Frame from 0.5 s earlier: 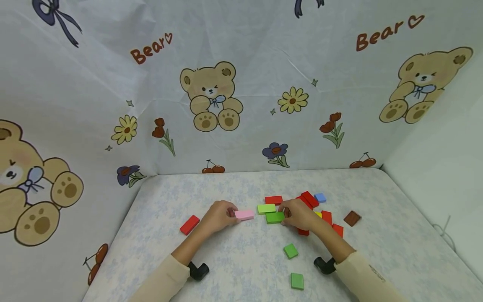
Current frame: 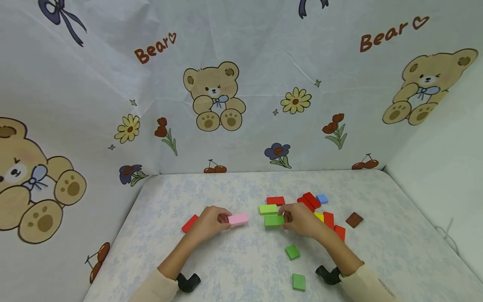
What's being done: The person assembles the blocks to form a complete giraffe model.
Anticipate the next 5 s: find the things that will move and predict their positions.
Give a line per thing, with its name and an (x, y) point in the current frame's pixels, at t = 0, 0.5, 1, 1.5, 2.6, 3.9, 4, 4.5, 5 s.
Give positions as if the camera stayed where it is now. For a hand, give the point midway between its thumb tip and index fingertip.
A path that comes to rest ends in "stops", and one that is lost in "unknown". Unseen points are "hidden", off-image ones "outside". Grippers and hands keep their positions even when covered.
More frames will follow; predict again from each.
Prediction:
pink rectangular block: (239, 220) (237, 230) (234, 238) (233, 240) (235, 243) (237, 246) stops
green rectangular block: (274, 221) (265, 233) (257, 244) (246, 250) (240, 255) (236, 257) stops
left hand: (234, 223) (232, 234) (230, 241) (230, 244) (232, 244) (233, 249) stops
right hand: (283, 224) (274, 237) (265, 248) (254, 254) (248, 253) stops

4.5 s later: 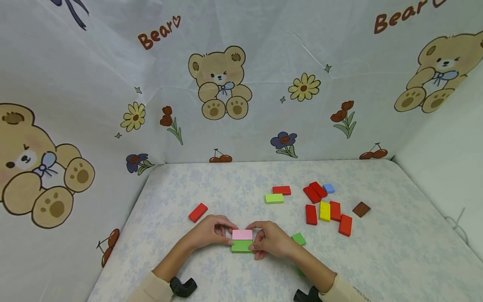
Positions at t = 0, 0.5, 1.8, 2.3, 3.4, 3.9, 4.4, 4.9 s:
lime rectangular block: (274, 199) (274, 199) (274, 200) (273, 200) (270, 213) (266, 228) (263, 235) (262, 236)
right hand: (249, 241) (250, 241) (281, 198) (282, 202) (278, 215) (274, 231) (270, 238) (268, 240)

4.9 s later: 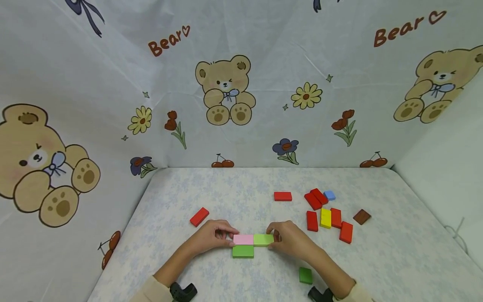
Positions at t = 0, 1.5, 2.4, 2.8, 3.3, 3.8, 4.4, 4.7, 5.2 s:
red rectangular block: (283, 196) (283, 196) (283, 196) (282, 196) (281, 197) (280, 199) (278, 206) (277, 211) (276, 223)
right hand: (269, 244) (276, 231) (286, 196) (289, 197) (290, 203) (288, 204) (286, 211) (286, 216) (285, 229)

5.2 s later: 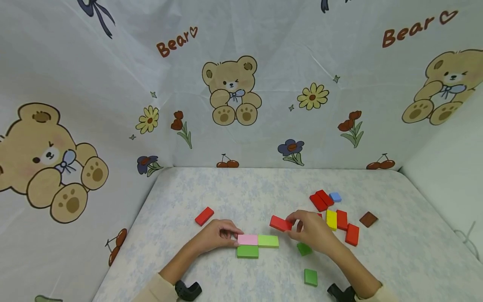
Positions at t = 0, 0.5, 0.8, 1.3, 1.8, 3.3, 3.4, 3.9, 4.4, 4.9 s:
red rectangular block: (281, 224) (275, 240) (274, 247) (275, 253) (274, 255) (268, 251) stops
right hand: (290, 229) (284, 246) (282, 252) (282, 259) (283, 261) (278, 261) (278, 260) (277, 248) (280, 244) (307, 214)

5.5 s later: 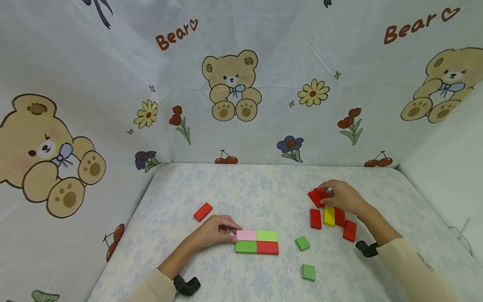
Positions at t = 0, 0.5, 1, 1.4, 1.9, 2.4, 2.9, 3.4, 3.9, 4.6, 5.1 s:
red rectangular block: (316, 199) (316, 199) (314, 199) (307, 197) (295, 211) (286, 231) (267, 258) (253, 270) (249, 271) (248, 270) (242, 265)
right hand: (323, 198) (323, 201) (318, 201) (312, 200) (301, 214) (291, 234) (271, 263) (256, 276) (251, 276) (251, 278) (245, 273)

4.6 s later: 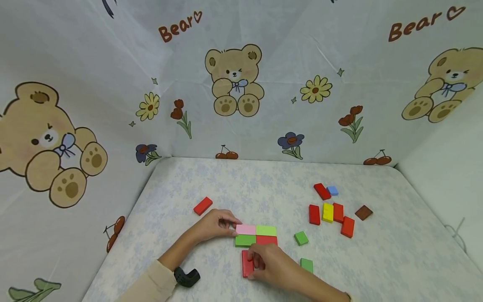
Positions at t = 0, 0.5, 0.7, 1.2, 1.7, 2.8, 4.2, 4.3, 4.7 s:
red rectangular block: (248, 263) (242, 259) stops
right hand: (251, 272) (245, 267) (244, 266) (243, 266) (260, 246) (324, 186) (328, 193) stops

